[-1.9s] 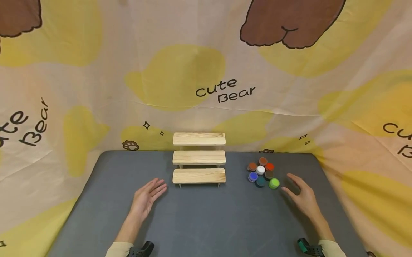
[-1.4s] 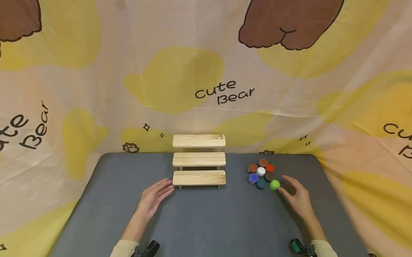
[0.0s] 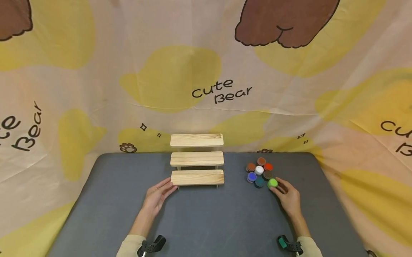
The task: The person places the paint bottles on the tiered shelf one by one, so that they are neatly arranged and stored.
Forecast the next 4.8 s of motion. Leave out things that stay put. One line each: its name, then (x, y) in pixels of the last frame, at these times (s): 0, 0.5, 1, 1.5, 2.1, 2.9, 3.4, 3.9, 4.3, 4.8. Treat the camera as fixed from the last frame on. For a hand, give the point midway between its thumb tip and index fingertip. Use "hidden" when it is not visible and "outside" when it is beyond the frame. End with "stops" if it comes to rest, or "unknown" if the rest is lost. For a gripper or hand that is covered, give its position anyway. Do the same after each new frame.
lime green paint bottle: (273, 183) (273, 184) (276, 179) (273, 174) (263, 166) (242, 161) (230, 155) (218, 153) (210, 152) (198, 147)
right hand: (271, 184) (272, 183) (274, 179) (272, 174) (260, 165) (240, 160) (227, 154) (214, 153) (208, 152) (195, 147)

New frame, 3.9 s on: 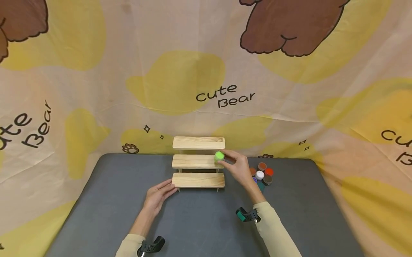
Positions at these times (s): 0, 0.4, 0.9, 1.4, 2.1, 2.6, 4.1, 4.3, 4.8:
lime green paint bottle: (220, 156) (213, 155) (200, 150) (192, 144) (184, 138) stops
right hand: (216, 156) (210, 155) (197, 150) (189, 144) (181, 137) (178, 138) (212, 141) (218, 146) (228, 155)

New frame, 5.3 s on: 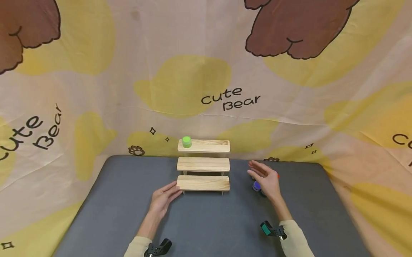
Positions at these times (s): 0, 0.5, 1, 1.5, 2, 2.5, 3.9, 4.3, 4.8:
dark teal paint bottle: (265, 191) (265, 191) (265, 191) (265, 191) (265, 190) (265, 190) (264, 175) (259, 170) (248, 164)
right hand: (249, 167) (260, 176) (270, 186) (266, 190) (264, 191) (264, 191) (262, 174) (257, 168) (247, 163)

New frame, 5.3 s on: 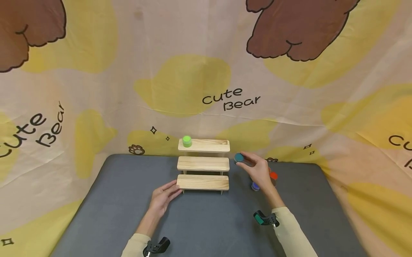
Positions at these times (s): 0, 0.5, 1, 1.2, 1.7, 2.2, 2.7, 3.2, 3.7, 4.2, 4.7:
dark teal paint bottle: (239, 158) (229, 153) (218, 148) (212, 144) (206, 141) stops
right hand: (236, 158) (227, 153) (215, 147) (209, 143) (203, 140) (203, 141) (212, 140) (227, 144) (238, 150) (246, 163) (256, 175)

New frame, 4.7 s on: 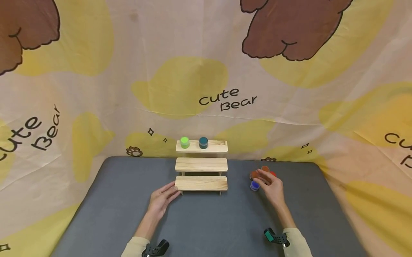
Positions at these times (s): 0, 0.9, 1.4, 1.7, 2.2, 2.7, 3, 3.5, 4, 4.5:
blue paint bottle: (255, 186) (255, 185) (253, 184) (252, 184) (253, 181) (249, 170) (244, 164) (239, 154) (234, 146) (224, 143)
right hand: (254, 175) (256, 186) (252, 186) (251, 185) (251, 181) (246, 170) (242, 163) (236, 153) (231, 145) (221, 142)

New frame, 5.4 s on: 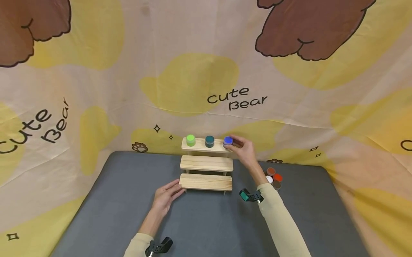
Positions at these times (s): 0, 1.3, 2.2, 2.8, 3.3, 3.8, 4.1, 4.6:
right hand: (225, 141) (259, 154) (278, 178) (277, 183) (273, 186) stops

